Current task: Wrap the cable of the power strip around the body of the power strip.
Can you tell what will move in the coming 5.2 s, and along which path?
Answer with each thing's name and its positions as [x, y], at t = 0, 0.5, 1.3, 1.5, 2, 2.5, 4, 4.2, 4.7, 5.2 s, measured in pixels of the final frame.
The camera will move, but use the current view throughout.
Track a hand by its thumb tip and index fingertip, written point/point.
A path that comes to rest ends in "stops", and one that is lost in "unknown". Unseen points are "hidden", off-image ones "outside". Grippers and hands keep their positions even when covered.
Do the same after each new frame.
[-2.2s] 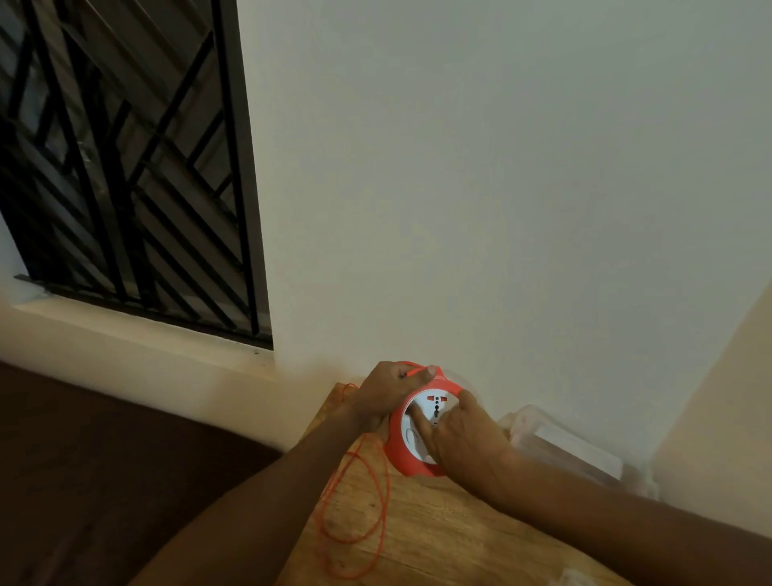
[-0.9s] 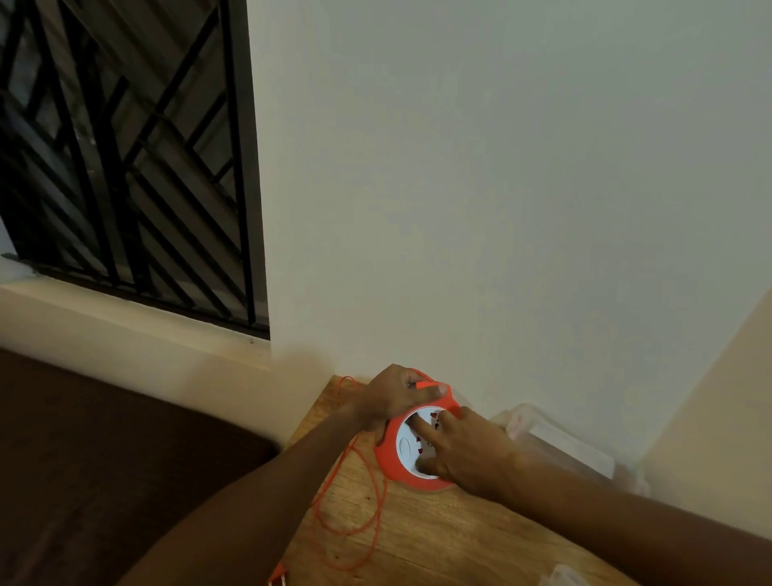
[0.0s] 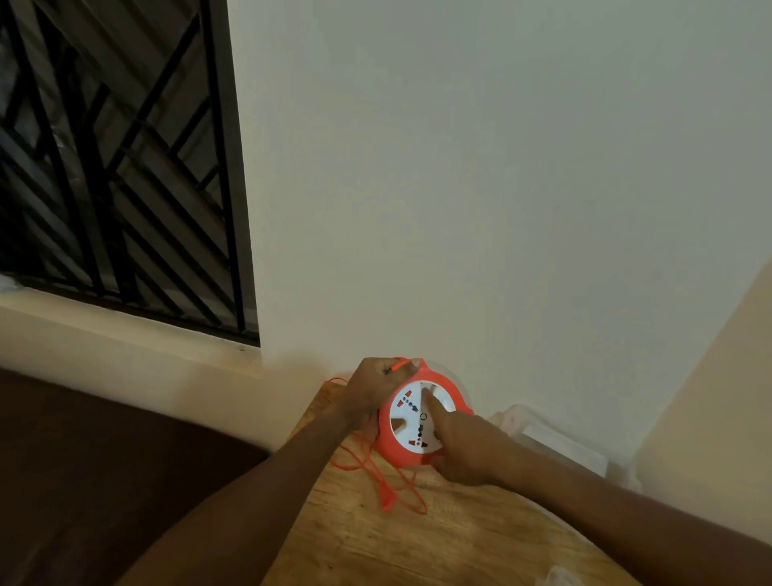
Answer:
red and white round power strip reel: [423, 417] [417, 430] [413, 422] [415, 421] [429, 409] [423, 421] [378, 431] [364, 415] [329, 396] [351, 398]
left hand: [417, 362]/[414, 382] [420, 372]/[421, 382] [425, 366]/[421, 379] [434, 367]/[430, 381] [425, 353]/[412, 380] [424, 367]/[416, 385] [383, 371]/[388, 377] [363, 358]/[367, 362] [314, 343]/[319, 348] [344, 341]/[350, 346]
right hand: [434, 459]/[424, 383] [443, 460]/[417, 442] [438, 456]/[399, 429] [429, 451]/[393, 423] [433, 413]/[425, 377] [440, 409]/[437, 397] [582, 273]/[580, 272] [564, 246]/[573, 243] [489, 262]/[492, 259] [448, 348]/[448, 342]

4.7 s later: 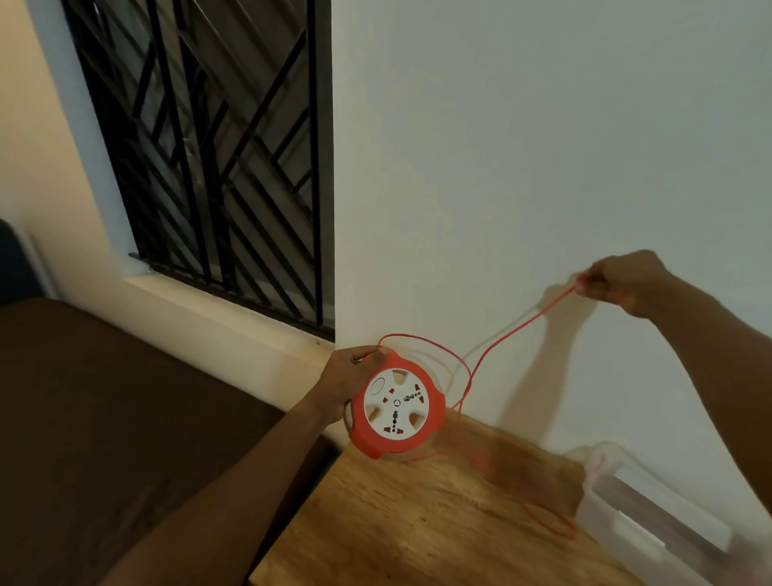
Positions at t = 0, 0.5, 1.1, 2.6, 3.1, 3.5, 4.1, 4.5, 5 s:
red and white round power strip reel: [397, 404] [420, 409] [445, 424] [460, 462] [452, 484] [456, 482] [480, 461] [478, 454] [471, 465]
left hand: [386, 349]/[390, 353] [416, 349]/[421, 355] [449, 363]/[454, 371] [467, 403]/[459, 415] [465, 424]/[461, 436] [473, 423]/[470, 436] [468, 406]/[470, 422] [465, 400]/[466, 411] [481, 408]/[482, 420]
right hand: [585, 278]/[590, 274] [529, 369]/[528, 362] [474, 449]/[442, 440] [458, 486]/[478, 446] [487, 534]/[447, 506] [474, 507]/[437, 468] [469, 478]/[469, 430] [469, 455]/[484, 449] [496, 505]/[462, 490]

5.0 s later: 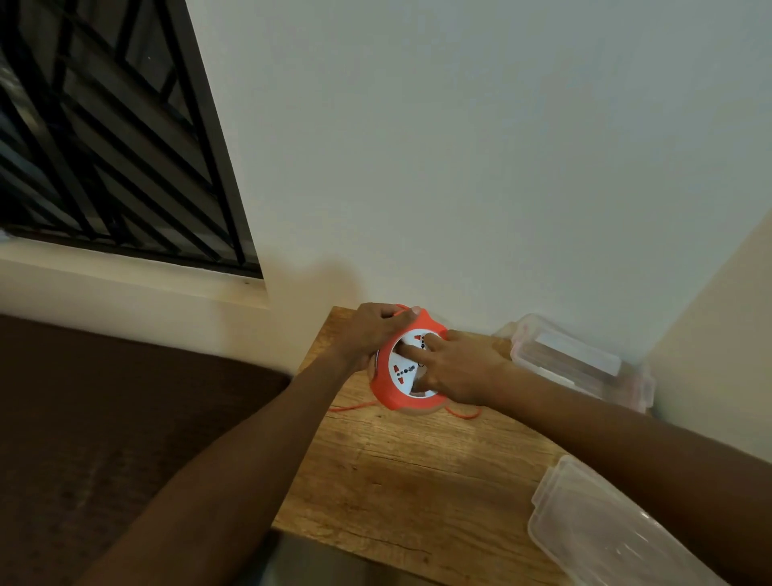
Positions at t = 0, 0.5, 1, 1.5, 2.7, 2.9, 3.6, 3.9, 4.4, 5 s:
red and white round power strip reel: [414, 361] [409, 382] [431, 356] [431, 357] [429, 370] [434, 350] [437, 339] [433, 355] [433, 364] [429, 368]
left hand: [416, 308]/[419, 318] [423, 328]/[426, 338] [418, 310]/[420, 322] [423, 309]/[422, 324] [450, 314]/[447, 334] [436, 298]/[433, 321] [421, 292]/[427, 308] [424, 308]/[429, 317] [428, 315]/[432, 324] [434, 311]/[436, 326]
right hand: [440, 389]/[409, 384] [431, 401]/[393, 394] [417, 362]/[425, 323] [450, 363]/[439, 346] [456, 374]/[409, 368] [443, 369]/[418, 336] [466, 359]/[439, 341] [468, 376]/[436, 364] [472, 382]/[440, 383] [471, 380]/[443, 375]

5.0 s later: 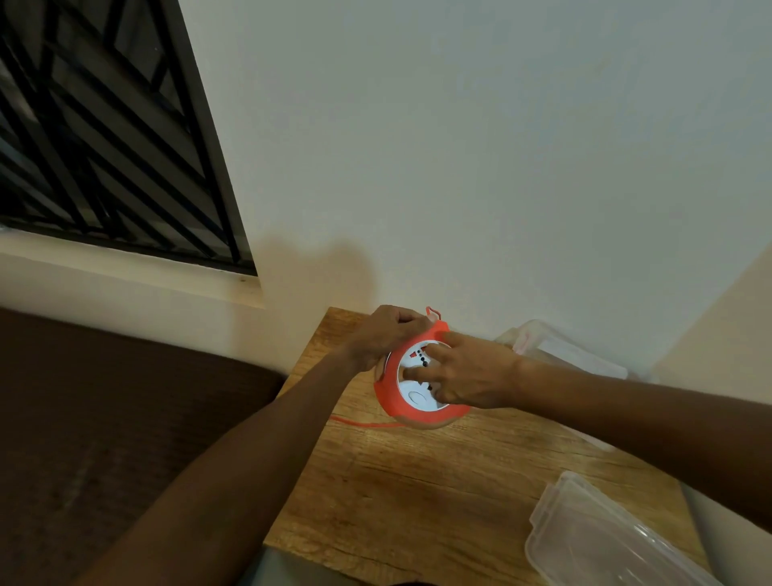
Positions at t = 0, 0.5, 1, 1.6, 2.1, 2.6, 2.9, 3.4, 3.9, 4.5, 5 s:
red and white round power strip reel: [423, 376] [419, 344] [413, 342] [423, 361] [427, 349] [439, 344] [435, 348] [430, 361] [429, 364] [443, 334] [445, 326]
left hand: [430, 316]/[432, 331] [411, 297]/[413, 298] [393, 301]/[398, 309] [425, 312]/[426, 317] [423, 304]/[426, 309] [420, 303]/[424, 306] [420, 303]/[424, 305] [439, 308]/[443, 311] [441, 309]/[445, 316] [424, 290]/[433, 293] [423, 284]/[429, 288]
right hand: [468, 391]/[438, 384] [422, 373]/[396, 355] [424, 376]/[405, 336] [458, 390]/[413, 364] [443, 375]/[402, 343] [435, 345]/[448, 318] [456, 387]/[429, 374] [460, 384]/[433, 372] [447, 375]/[420, 359] [420, 331]/[435, 307] [455, 299]/[466, 324]

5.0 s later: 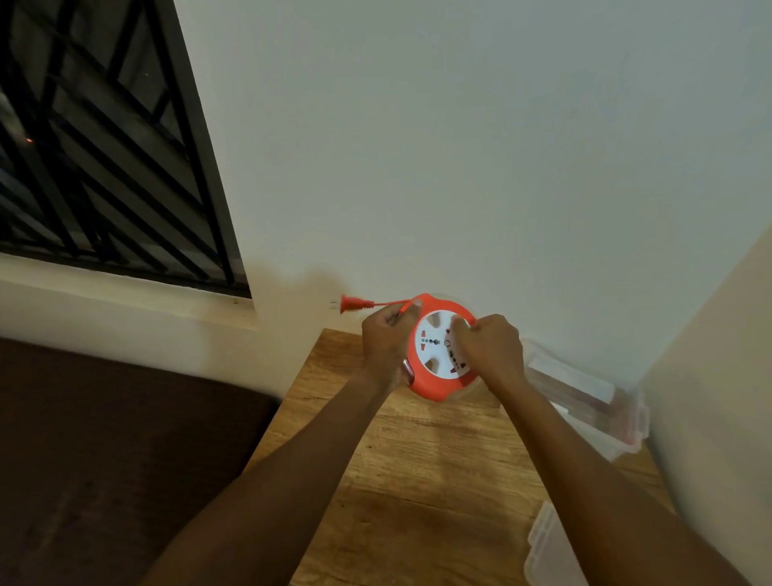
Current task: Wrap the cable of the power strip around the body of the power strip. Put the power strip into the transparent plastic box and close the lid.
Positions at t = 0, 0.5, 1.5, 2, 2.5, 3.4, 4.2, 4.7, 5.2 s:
red and white round power strip reel: [443, 346] [428, 347] [416, 334] [375, 352] [348, 383] [333, 390] stops
transparent plastic box: [579, 400] [579, 400] [579, 400] [579, 400] [579, 400] [579, 400] [588, 406] [539, 395] [453, 383]
transparent plastic lid: [554, 552] [554, 552] [554, 552] [554, 552] [554, 552] [554, 552] outside [588, 544] [449, 491]
left hand: [420, 304]/[425, 309] [410, 299]/[416, 301] [387, 297]/[390, 300] [359, 337]/[363, 331] [316, 388]/[321, 373] [428, 368]/[430, 355] [523, 395]/[505, 380] [473, 375]/[467, 375] [394, 375]/[390, 376]
right hand: [451, 318]/[462, 343] [443, 377]/[407, 353] [425, 348]/[444, 305] [397, 362]/[412, 358] [372, 395]/[377, 380] [492, 481]/[509, 463] outside [659, 572]/[662, 560] [521, 483]/[513, 476]

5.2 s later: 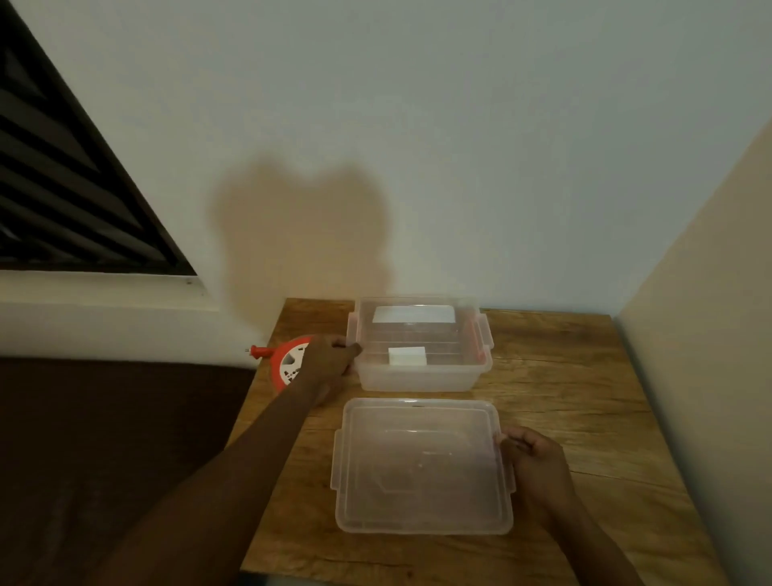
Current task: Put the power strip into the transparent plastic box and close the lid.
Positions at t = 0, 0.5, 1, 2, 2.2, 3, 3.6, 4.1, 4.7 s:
red and white round power strip reel: [293, 364] [293, 364] [293, 364] [293, 364] [306, 369] [282, 339] [429, 323] [432, 346] [429, 354]
left hand: [358, 345]/[356, 345] [361, 354]/[358, 354] [363, 356]/[361, 353] [270, 335]/[269, 331] [290, 332]/[285, 326] [252, 332]/[250, 319] [408, 320]/[394, 301] [420, 346]/[407, 332] [416, 355]/[405, 339]
right hand: [502, 437]/[492, 432] [508, 440]/[504, 438] [496, 438]/[493, 441] [328, 420]/[335, 384] [291, 393]/[321, 355] [284, 347]/[317, 317] [436, 334]/[462, 321] [446, 351]/[470, 329] [441, 360]/[465, 331]

